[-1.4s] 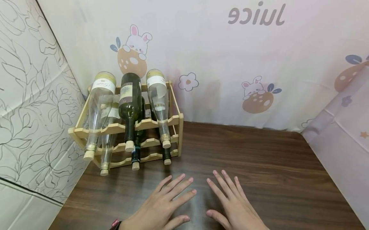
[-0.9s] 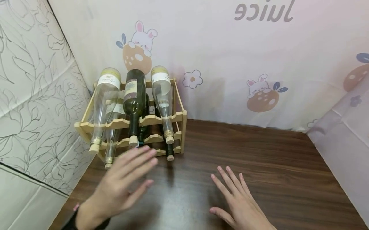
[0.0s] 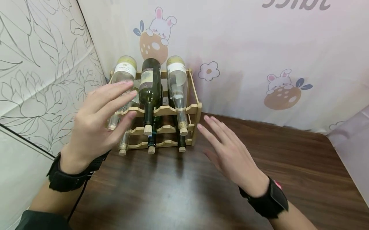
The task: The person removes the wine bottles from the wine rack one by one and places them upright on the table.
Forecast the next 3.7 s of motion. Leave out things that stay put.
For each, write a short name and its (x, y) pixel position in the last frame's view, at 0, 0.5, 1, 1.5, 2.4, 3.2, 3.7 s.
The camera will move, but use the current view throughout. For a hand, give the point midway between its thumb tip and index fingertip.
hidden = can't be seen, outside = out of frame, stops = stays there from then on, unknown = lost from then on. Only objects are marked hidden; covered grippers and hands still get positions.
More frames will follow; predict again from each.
clear glass wine bottle: (178, 88) (178, 88) (178, 88) (182, 88) (195, 129) (252, 179) hidden
left hand: (140, 104) (163, 100) (162, 102) (161, 103) (168, 109) (206, 181) unknown
right hand: (206, 140) (185, 120) (186, 120) (189, 116) (240, 178) unknown

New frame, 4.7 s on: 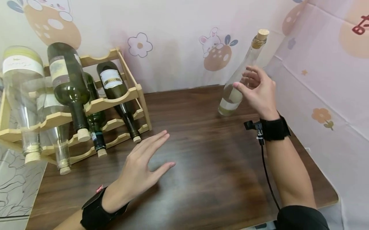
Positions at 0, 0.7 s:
clear glass wine bottle: (240, 82) (246, 75)
left hand: (178, 149) (175, 159)
right hand: (246, 74) (255, 67)

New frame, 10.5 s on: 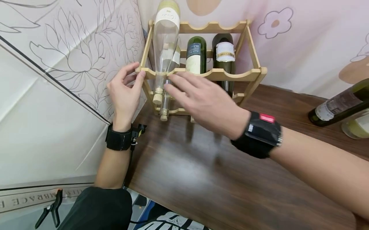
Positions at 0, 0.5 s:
right hand: (182, 90) (161, 84)

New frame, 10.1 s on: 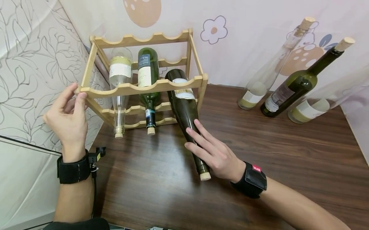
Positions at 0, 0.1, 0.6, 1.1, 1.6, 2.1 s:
dark tapered bottle with white and gold label: (186, 114) (188, 118) (194, 129) (208, 150) (240, 145) (265, 141)
right hand: (197, 145) (200, 151) (210, 168) (228, 187) unknown

